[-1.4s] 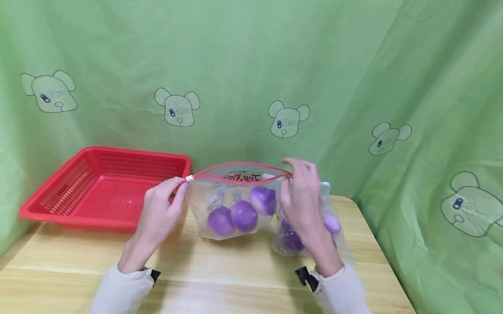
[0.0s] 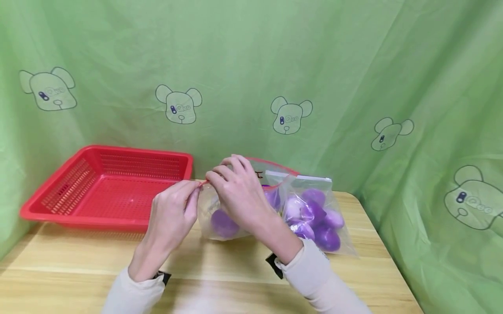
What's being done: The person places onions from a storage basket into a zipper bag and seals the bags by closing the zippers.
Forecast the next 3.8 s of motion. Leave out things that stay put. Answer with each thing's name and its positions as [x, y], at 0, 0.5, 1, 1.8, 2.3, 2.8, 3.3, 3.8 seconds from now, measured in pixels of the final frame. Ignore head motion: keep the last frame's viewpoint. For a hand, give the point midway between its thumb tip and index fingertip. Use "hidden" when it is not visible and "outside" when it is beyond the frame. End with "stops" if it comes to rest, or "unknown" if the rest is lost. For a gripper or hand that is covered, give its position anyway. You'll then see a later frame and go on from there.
left hand: [214, 186] [212, 186] [211, 185] [206, 183] [201, 182] [199, 181] [195, 180] unknown
right hand: [226, 180] [232, 175] [239, 175] [247, 174] [257, 172] [266, 173] [275, 172] unknown

